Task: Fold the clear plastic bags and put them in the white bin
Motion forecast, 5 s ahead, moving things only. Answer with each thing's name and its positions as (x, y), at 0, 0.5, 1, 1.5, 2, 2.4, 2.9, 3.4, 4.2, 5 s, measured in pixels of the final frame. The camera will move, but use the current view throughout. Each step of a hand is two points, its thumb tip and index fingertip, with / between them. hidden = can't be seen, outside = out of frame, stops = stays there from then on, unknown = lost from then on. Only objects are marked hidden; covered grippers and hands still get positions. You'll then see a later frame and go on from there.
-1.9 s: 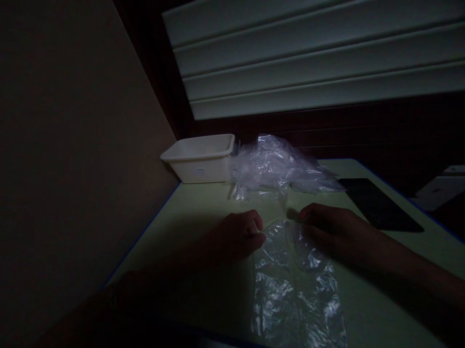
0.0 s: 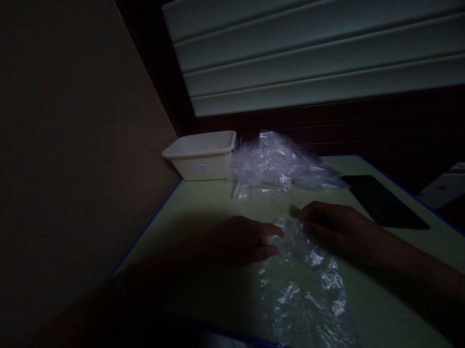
clear plastic bag: (304, 278) (305, 278) (305, 278) (306, 279) (303, 272) (303, 272) (299, 270) (297, 269) (288, 267) (288, 263)
left hand: (275, 252)/(283, 237) (264, 265)/(285, 267) (271, 263)/(278, 250) (277, 260)/(284, 256) (283, 267)/(293, 258) (280, 262)/(292, 258) (279, 264)/(294, 257) (276, 263)/(292, 257) (269, 243)/(274, 243) (275, 257)/(287, 244)
right hand: (304, 223)/(300, 225) (306, 225)/(303, 227) (305, 223)/(302, 226) (304, 223)/(303, 225) (306, 221)/(301, 212) (308, 214)/(307, 208) (306, 210)/(303, 208) (293, 213)/(285, 205) (286, 213)/(279, 208) (297, 220)/(286, 218)

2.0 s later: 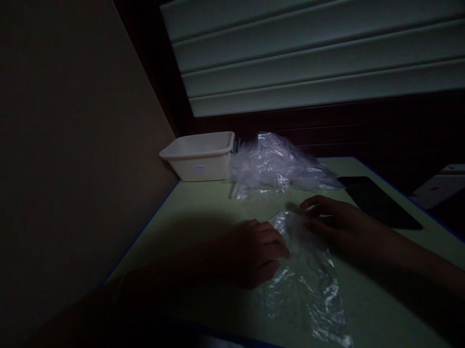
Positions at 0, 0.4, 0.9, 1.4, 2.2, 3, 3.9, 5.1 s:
clear plastic bag: (301, 273) (301, 273) (297, 271) (295, 270) (286, 267) (286, 264) stops
left hand: (281, 267)/(291, 259) (278, 263)/(290, 258) (277, 264)/(291, 257) (274, 263)/(290, 258) (267, 244)/(272, 244) (273, 257)/(285, 244) (270, 253)/(285, 239) (265, 230)/(270, 218)
right hand: (303, 221)/(298, 212) (306, 215)/(304, 209) (304, 210)/(301, 209) (291, 214)/(283, 206) (284, 214)/(277, 209) (295, 221)/(284, 219) (293, 235)/(285, 238) (293, 238)/(278, 236)

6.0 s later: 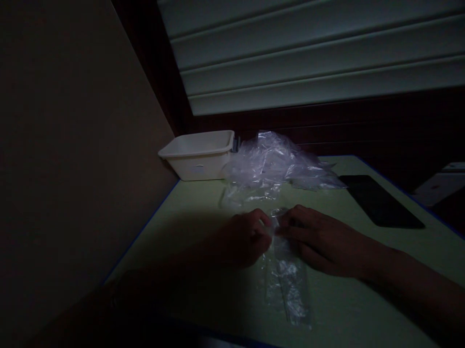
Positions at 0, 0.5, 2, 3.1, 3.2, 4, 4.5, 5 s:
left hand: (271, 240)/(272, 229) (277, 248)/(272, 215) (273, 257)/(275, 240) (275, 251)/(278, 237) (271, 240)/(276, 236) (274, 252)/(279, 253) (268, 251)/(278, 251) (267, 259)/(278, 253)

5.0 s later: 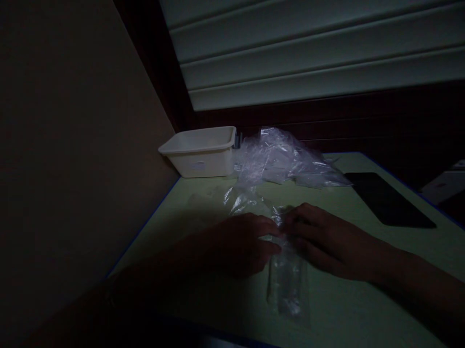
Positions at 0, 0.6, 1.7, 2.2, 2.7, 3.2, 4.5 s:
clear plastic bag: (288, 262) (288, 261) (296, 264) (299, 266) (301, 266) (299, 266) (300, 262)
left hand: (269, 257)/(280, 252) (278, 281)/(287, 277) (280, 274)/(293, 271) (288, 282)/(298, 270) (288, 283)/(301, 269) (286, 283)/(301, 269) (275, 266)/(289, 263)
right hand: (300, 245)/(282, 239) (299, 244)/(281, 238) (305, 248)/(284, 239) (309, 236)/(288, 222) (299, 212)/(295, 211) (296, 210)/(296, 213) (294, 210)/(290, 213)

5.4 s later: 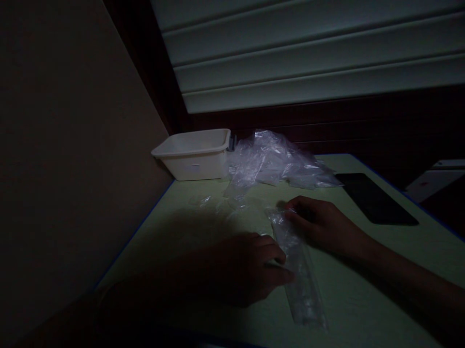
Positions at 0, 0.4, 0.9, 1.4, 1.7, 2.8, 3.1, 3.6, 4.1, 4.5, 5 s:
clear plastic bag: (297, 263) (298, 264) (299, 263) (298, 263) (299, 264) (301, 264) (302, 263) (298, 256) (298, 254) (297, 245) (291, 244)
left hand: (277, 283)/(294, 278) (276, 285)/(294, 276) (278, 289)/(294, 279) (280, 292)/(298, 278) (278, 280)/(290, 266) (281, 279)/(291, 266) (281, 287)/(287, 267) (271, 256)/(280, 256) (273, 246)/(272, 235) (284, 249)/(281, 251) (281, 243)/(276, 247)
right hand: (289, 213)/(284, 215) (288, 221)/(280, 207) (289, 220)/(280, 207) (292, 218)/(281, 204) (292, 219)/(282, 204) (293, 218)/(283, 205) (294, 219)/(287, 206) (298, 213)/(294, 200) (303, 210)/(300, 196) (304, 203)/(305, 190) (302, 206)/(301, 191)

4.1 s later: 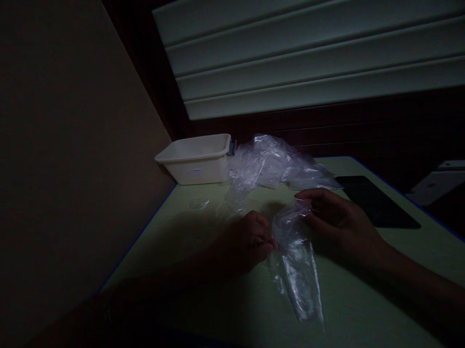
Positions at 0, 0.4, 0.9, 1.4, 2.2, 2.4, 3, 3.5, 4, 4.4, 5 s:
clear plastic bag: (296, 257) (295, 248) (289, 247) (288, 247) (289, 248) (287, 248) (283, 252) (278, 241) (282, 240) (270, 236) (278, 231)
left hand: (272, 249)/(271, 238) (282, 252)/(280, 254) (280, 246)/(275, 250) (280, 244)/(281, 253) (283, 243)/(283, 255) (282, 242)/(280, 257) (274, 238)/(272, 252) (268, 224)/(275, 225) (269, 221)/(274, 221) (263, 219)/(269, 217) (265, 218)/(267, 205)
right hand: (300, 213)/(298, 200) (301, 207)/(302, 194) (299, 209)/(298, 194) (298, 210)/(297, 197) (300, 211)/(299, 197) (298, 211)/(298, 195) (306, 251)/(294, 247) (301, 260)/(288, 253) (299, 239)/(300, 242) (278, 236)/(273, 226) (283, 229)/(284, 226)

